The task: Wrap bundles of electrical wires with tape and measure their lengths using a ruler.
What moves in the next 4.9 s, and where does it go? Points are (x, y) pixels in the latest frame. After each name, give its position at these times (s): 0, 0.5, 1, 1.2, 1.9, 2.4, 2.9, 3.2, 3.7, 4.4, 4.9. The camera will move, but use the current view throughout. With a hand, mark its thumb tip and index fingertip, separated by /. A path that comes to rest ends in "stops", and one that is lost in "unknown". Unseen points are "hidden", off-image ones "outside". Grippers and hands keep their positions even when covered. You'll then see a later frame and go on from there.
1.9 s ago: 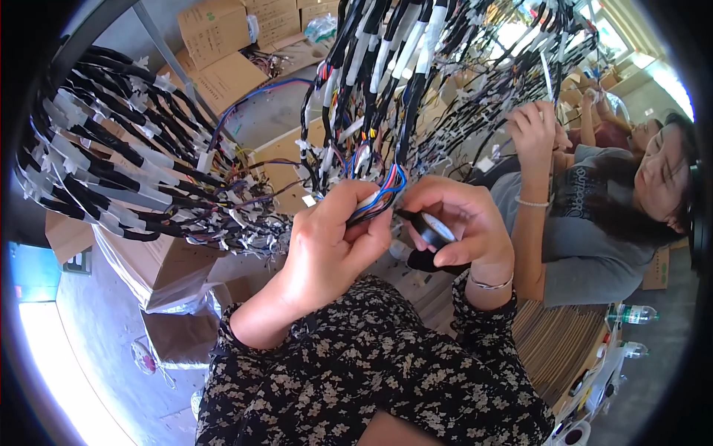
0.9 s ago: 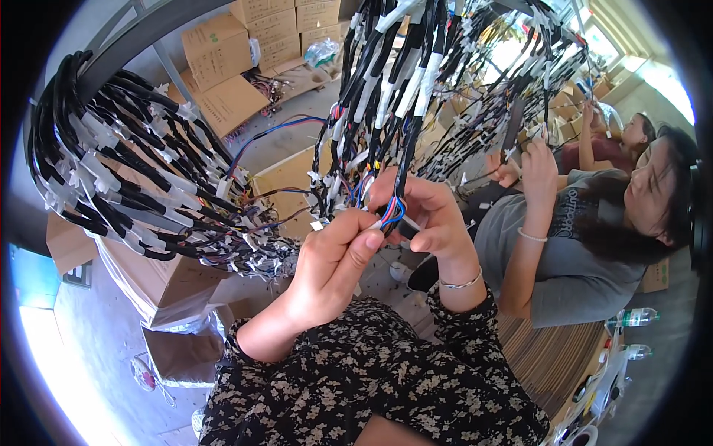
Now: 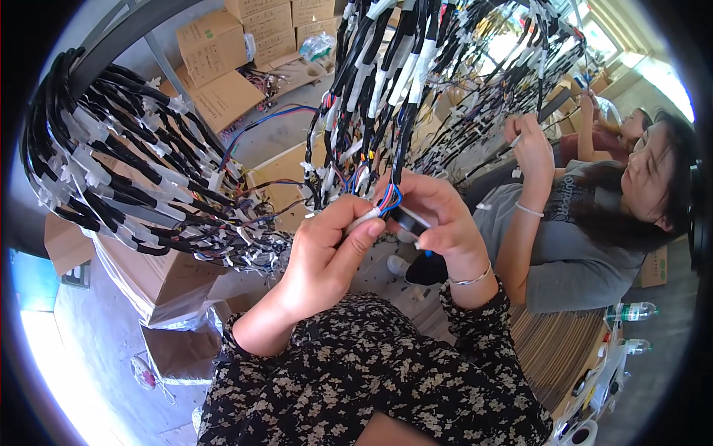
black tape roll: (411, 221) (417, 209) (417, 204) (416, 205) hidden hidden hidden hidden (408, 196) (405, 201) (405, 208)
black-taped wire harness with coloured wires: (390, 198) (395, 196) (391, 192) (391, 195) (381, 192) (396, 196) (389, 185) (387, 184) (387, 183) (381, 185) (378, 193)
left hand: (374, 224)/(373, 226) (380, 222)/(377, 220) (379, 215)/(382, 223) (380, 215)/(384, 228) (367, 205)/(373, 220) (376, 204)/(386, 220) (376, 196)/(378, 205) (377, 195)/(377, 207) (374, 195)/(381, 198) (371, 193)/(374, 201) (366, 202)/(369, 202)
right hand: (422, 245)/(382, 194) (398, 210)/(389, 194) (395, 206)/(389, 195) (394, 206)/(384, 197) (384, 205)/(371, 202) (391, 203)/(381, 198) (378, 194)/(378, 189) (381, 191)/(380, 185) (384, 191)/(383, 185) (382, 194)/(385, 185) (384, 207)/(385, 190)

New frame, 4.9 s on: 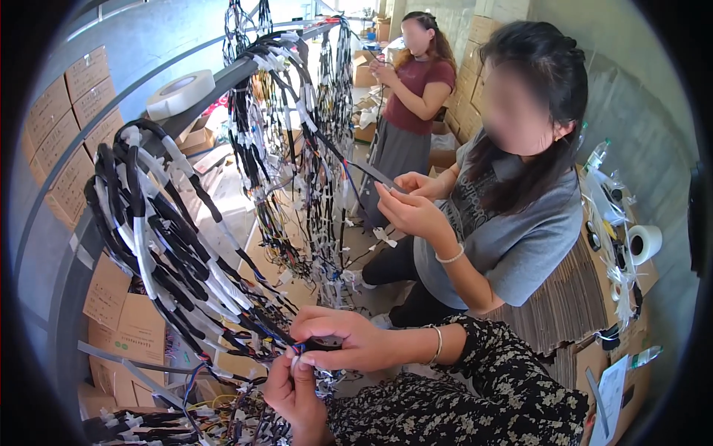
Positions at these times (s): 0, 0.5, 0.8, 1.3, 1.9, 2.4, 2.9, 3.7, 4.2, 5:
black tape roll: (324, 343) (338, 353) (350, 371) (276, 373) (324, 361) (358, 350) (370, 342) (357, 328) (347, 341) hidden
black-taped wire harness with coloured wires: (297, 348) (309, 337) (317, 343) (304, 337) (322, 349) (322, 348) (331, 340) (321, 334) stops
left hand: (298, 360)/(301, 354) (316, 354)/(312, 347) (323, 355)/(313, 350) (328, 350)/(323, 346) (325, 372)/(345, 367) (327, 370)/(338, 363) (352, 361)/(341, 353) (326, 341)/(312, 333) (321, 347)/(305, 339) (303, 351)/(340, 354)
right hand: (310, 360)/(299, 345) (331, 364)/(327, 340) (344, 379)/(332, 351) (325, 375)/(318, 365) (341, 365)/(304, 355) (351, 367)/(341, 350) (350, 350)/(350, 342) (343, 343)/(347, 335) (346, 366)/(347, 340) (319, 345)/(277, 337)

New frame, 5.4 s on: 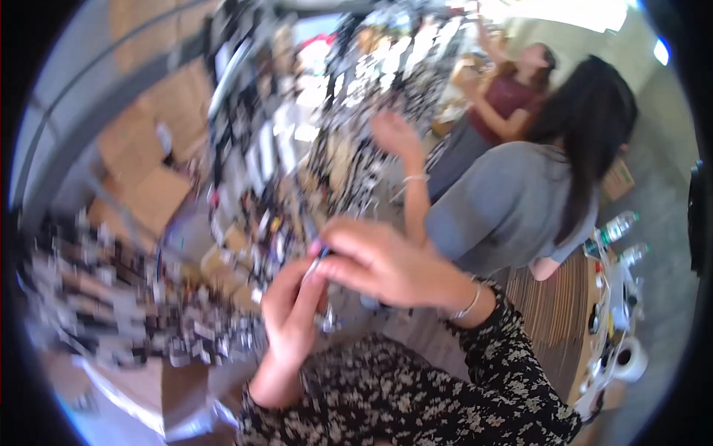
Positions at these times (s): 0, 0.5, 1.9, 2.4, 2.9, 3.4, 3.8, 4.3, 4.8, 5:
black-taped wire harness with coloured wires: (320, 250) (291, 225) (297, 211) (323, 228) (300, 233) (302, 239) (314, 229) (311, 229) (301, 249) (311, 246)
left hand: (311, 269)/(323, 267) (293, 242)/(293, 241) (301, 239)/(295, 214) (322, 271)/(329, 243) (304, 273)/(310, 256) (285, 260)/(304, 245) (316, 271)/(325, 244) (309, 249)/(328, 240) (301, 260)/(321, 260) (314, 266)/(331, 258)
right hand: (326, 269)/(321, 253) (281, 380)/(295, 361) (495, 391)/(501, 378) (383, 325)/(387, 305) (341, 304)/(342, 297) (354, 299)/(360, 298) (363, 310)/(374, 306) (360, 339)/(354, 332) (466, 286)/(438, 308) (467, 277)/(443, 295)

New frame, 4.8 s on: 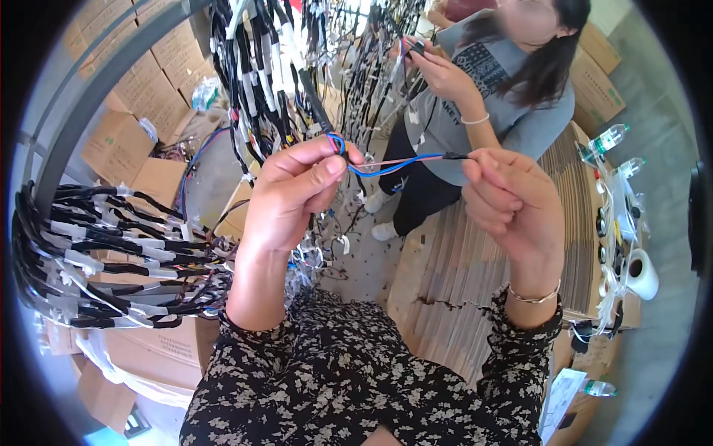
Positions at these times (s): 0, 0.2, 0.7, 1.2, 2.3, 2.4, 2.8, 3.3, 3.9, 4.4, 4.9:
black-taped wire harness with coloured wires: (336, 144) (343, 143) (335, 138) (325, 142) (294, 143) (293, 145) (302, 141) (255, 120) (264, 133) (300, 125) (322, 139)
steel ruler: (552, 391) (552, 391) (552, 391) (552, 391) (552, 391) (552, 391) (552, 391) (552, 391) (553, 400) (587, 411) (453, 228)
left hand: (337, 157)/(353, 157) (348, 163)/(362, 155) (359, 165)/(357, 160) (340, 175)/(343, 155) (303, 151)/(317, 160) (302, 151)/(317, 160) (282, 152)/(292, 143) (270, 122)/(266, 118) (276, 150)/(282, 137) (315, 144)/(321, 140) (340, 173)/(346, 164)
right hand: (493, 153)/(473, 176) (491, 149)/(473, 167) (392, 232)/(401, 176) (368, 124)/(365, 142) outside/(427, 444) outside (330, 328)/(328, 297) (502, 372)/(502, 367) (546, 386)/(554, 377) (587, 397)/(594, 384) (420, 234)/(430, 197)

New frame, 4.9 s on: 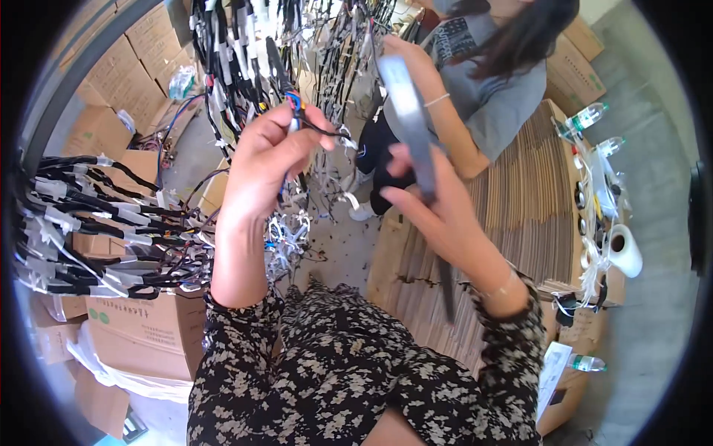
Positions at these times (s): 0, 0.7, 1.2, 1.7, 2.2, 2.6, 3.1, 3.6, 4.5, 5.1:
black-taped wire harness with coloured wires: (293, 104) (273, 114) (281, 110) (284, 111) (283, 110) (285, 111) (290, 112) (285, 119) (276, 113) (276, 112)
steel ruler: (427, 178) (373, 172) (359, 164) (367, 178) (363, 186) (360, 186) (390, 140) (393, 72) (361, 185) (365, 179)
left hand: (311, 137)/(317, 128) (295, 148)/(298, 134) (300, 141)/(305, 130) (308, 140)/(306, 126) (304, 139)/(301, 115) (302, 146)/(300, 118) (295, 136)/(302, 113) (285, 137)/(286, 129) (284, 128)/(287, 103) (286, 127)/(290, 106)
right hand: (394, 195)/(402, 159) (374, 157)/(350, 183) (354, 169)/(346, 154) (351, 188)/(358, 197) (346, 198)/(361, 203) (350, 201)/(364, 195) (383, 160)/(393, 158) (381, 89)/(379, 97) (332, 185)/(339, 195) (334, 180)/(352, 198)

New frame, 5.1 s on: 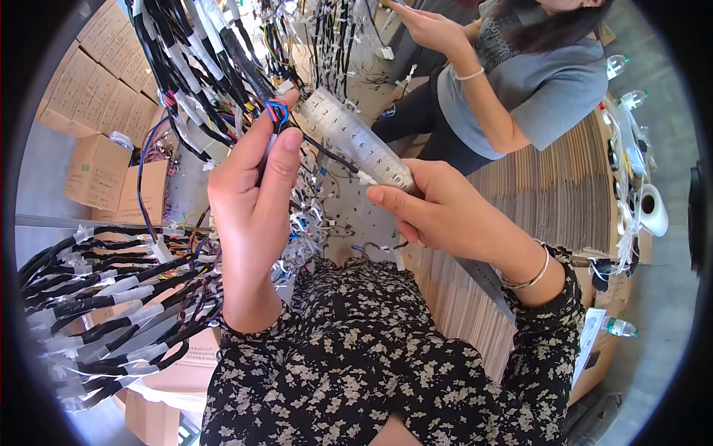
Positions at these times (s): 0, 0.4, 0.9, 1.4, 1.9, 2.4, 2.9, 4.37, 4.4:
black-taped wire harness with coloured wires: (276, 113) (273, 117) (275, 113) (270, 116) (272, 125) (278, 116) (274, 129) (279, 114) (281, 114)
steel ruler: (418, 195) (417, 205) (405, 197) (411, 203) (416, 208) (411, 196) (395, 207) (386, 243) (384, 244)
left hand: (295, 134)/(295, 101) (291, 138)/(287, 102) (292, 136)/(284, 101) (285, 135)/(285, 118) (283, 147)/(291, 115) (284, 138)/(289, 107) (272, 146)/(280, 116) (284, 125)/(253, 101) (283, 124)/(246, 94)
right hand: (372, 191)/(395, 207) (376, 187)/(397, 209) (358, 203)/(382, 219) (372, 203)/(400, 228) (384, 211)/(413, 220) (388, 205)/(422, 211) (381, 213)/(407, 212) (364, 233)/(372, 232) (360, 235)/(371, 233)

